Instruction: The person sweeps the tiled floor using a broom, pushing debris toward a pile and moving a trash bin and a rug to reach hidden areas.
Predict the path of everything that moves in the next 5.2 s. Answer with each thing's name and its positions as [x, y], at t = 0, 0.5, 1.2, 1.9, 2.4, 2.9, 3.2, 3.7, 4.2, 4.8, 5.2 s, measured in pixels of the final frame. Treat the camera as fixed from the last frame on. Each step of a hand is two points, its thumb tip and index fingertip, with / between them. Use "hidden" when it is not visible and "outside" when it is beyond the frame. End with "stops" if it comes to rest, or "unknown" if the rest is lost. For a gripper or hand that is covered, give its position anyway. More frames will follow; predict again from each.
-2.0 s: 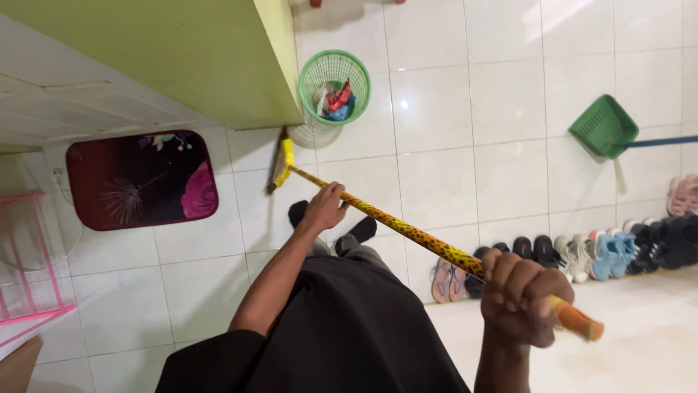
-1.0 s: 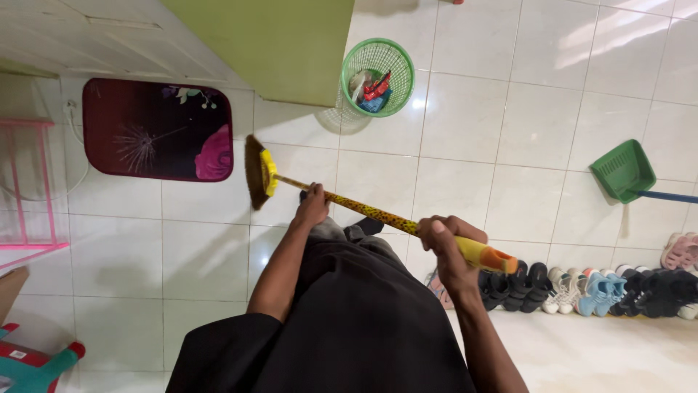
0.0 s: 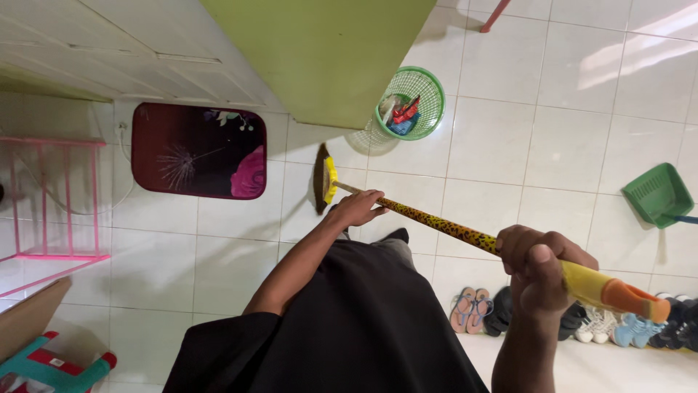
yellow broom with leopard-print handle: [401, 210] [416, 203] [448, 200] [405, 179] [340, 167] [325, 216] [310, 261] [255, 329] [205, 254] [124, 213] [88, 164]
left hand: [386, 211]/[379, 196] [389, 206]/[384, 189] [393, 198]/[401, 187] [367, 187]/[377, 177] [324, 179]/[343, 174] [315, 202]/[332, 200] [302, 227]/[321, 227] [254, 289]/[285, 288] [187, 253]/[217, 259] [10, 184]/[32, 185] outside
right hand: [545, 246]/[540, 274] [526, 228]/[526, 250] [574, 200]/[573, 223] [515, 164]/[507, 178] [362, 163]/[390, 171] [309, 275]/[353, 266] [274, 343]/[318, 321] [189, 379]/outside [272, 302]/[283, 297] [195, 183]/[221, 180] [190, 160]/[205, 163]

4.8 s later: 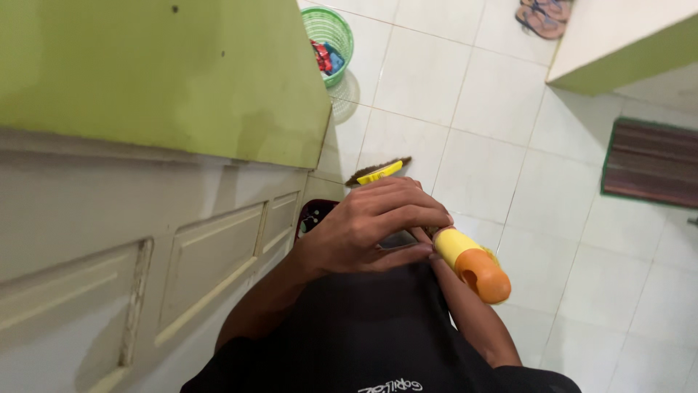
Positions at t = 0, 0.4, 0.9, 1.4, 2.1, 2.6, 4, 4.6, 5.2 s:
yellow broom with leopard-print handle: [438, 235] [392, 254] [418, 272] [438, 313] [407, 299] [389, 314] [401, 385] outside outside
left hand: [435, 254]/[448, 222] [401, 302]/[422, 257] [411, 345]/[408, 315] outside/[442, 379] outside [389, 331]/[366, 326] outside outside outside
right hand: [401, 207]/[398, 189] [375, 214]/[380, 203] [402, 248]/[413, 255] [416, 281]/[424, 287] [393, 253]/[403, 261] [391, 293]/[399, 308] [388, 343]/[393, 357] [366, 340]/[373, 350] [370, 370]/[379, 382]

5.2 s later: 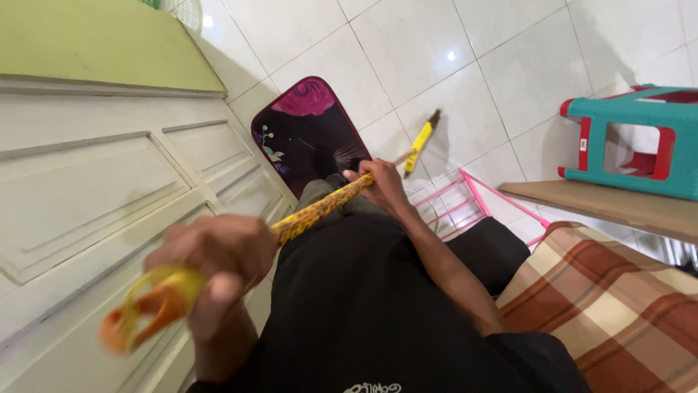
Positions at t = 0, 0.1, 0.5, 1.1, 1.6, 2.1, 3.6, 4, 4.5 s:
yellow broom with leopard-print handle: [347, 192] [349, 189] [332, 173] [298, 157] [358, 165] [424, 179] [461, 170] [466, 180] [445, 189]
left hand: [226, 285]/[224, 286] [260, 223]/[245, 238] [282, 167]/[255, 191] [231, 192]/[196, 213] [259, 205]/[244, 200] [427, 226]/[396, 237] [442, 207]/[420, 214] [472, 218]/[448, 235] [461, 245]/[434, 266]
right hand: [343, 176]/[366, 180] [349, 174]/[373, 183] [343, 162]/[359, 173] [311, 135]/[327, 147] [365, 148]/[385, 157] [406, 162]/[421, 166] [455, 152]/[471, 157] [449, 164]/[463, 166] [425, 162]/[439, 163]

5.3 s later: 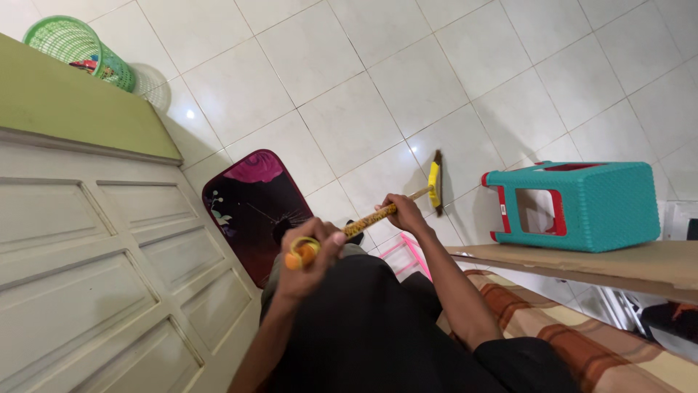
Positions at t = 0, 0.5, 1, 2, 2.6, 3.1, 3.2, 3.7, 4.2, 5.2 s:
yellow broom with leopard-print handle: [373, 218] [355, 223] [345, 224] [361, 214] [296, 219] [292, 211] [308, 210] [345, 214] [313, 212] [315, 199]
left hand: [342, 231]/[326, 250] [334, 242]/[319, 269] [311, 250]/[299, 273] [335, 237]/[322, 257] [250, 252]/[230, 273] [191, 249]/[180, 264] [222, 232]/[210, 247] [310, 220]/[286, 245] [275, 230]/[244, 254] [232, 175]/[218, 194]
right hand: [375, 207]/[386, 207] [353, 210]/[362, 211] [345, 209]/[356, 209] [367, 199]/[369, 197] [310, 206]/[310, 202] [308, 203]/[324, 203] [323, 202]/[338, 203] [345, 207]/[358, 213] [315, 203]/[328, 208] [324, 198]/[345, 211]

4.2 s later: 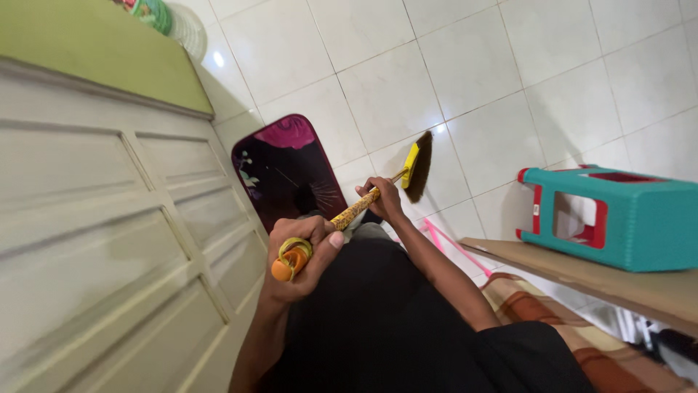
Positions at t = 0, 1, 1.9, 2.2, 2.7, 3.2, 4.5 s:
yellow broom with leopard-print handle: [361, 204] [365, 191] [365, 199] [331, 180] [298, 161] [335, 192] [321, 186]
left hand: [339, 234]/[306, 255] [304, 174]/[285, 189] [333, 214]/[306, 233] [289, 186]/[255, 200] [176, 128]/[162, 144] [290, 169]/[264, 180] [269, 182]/[235, 192]
right hand: [356, 188]/[368, 193] [365, 183]/[385, 199] [355, 185]/[374, 197] [333, 170]/[351, 184] [317, 160]/[333, 179] [342, 186]/[355, 203] [325, 177]/[345, 194]

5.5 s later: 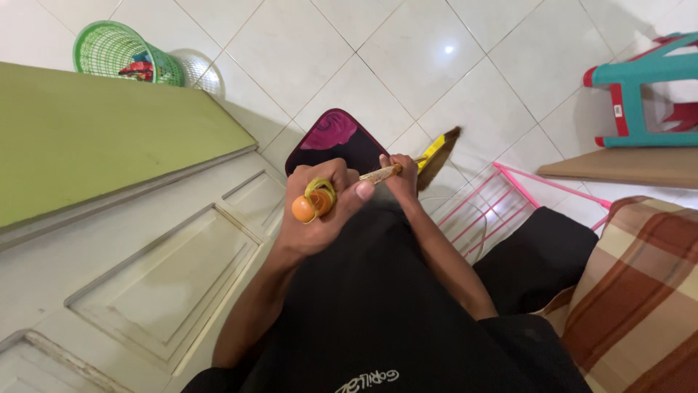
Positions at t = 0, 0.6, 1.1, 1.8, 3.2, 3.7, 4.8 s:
yellow broom with leopard-print handle: [380, 175] [399, 178] [457, 198] [424, 168] [414, 178] [406, 162] [317, 112]
left hand: [368, 185]/[330, 203] [424, 221]/[380, 240] [481, 300]/[438, 292] [422, 199]/[394, 223] [356, 189]/[344, 202] [393, 144]/[368, 174] [254, 95]/[224, 122]
right hand: [382, 156]/[395, 171] [385, 147]/[401, 162] [417, 171]/[440, 186] [408, 154]/[426, 161] [400, 162]/[422, 177] [401, 166]/[405, 162] [326, 114]/[347, 125]

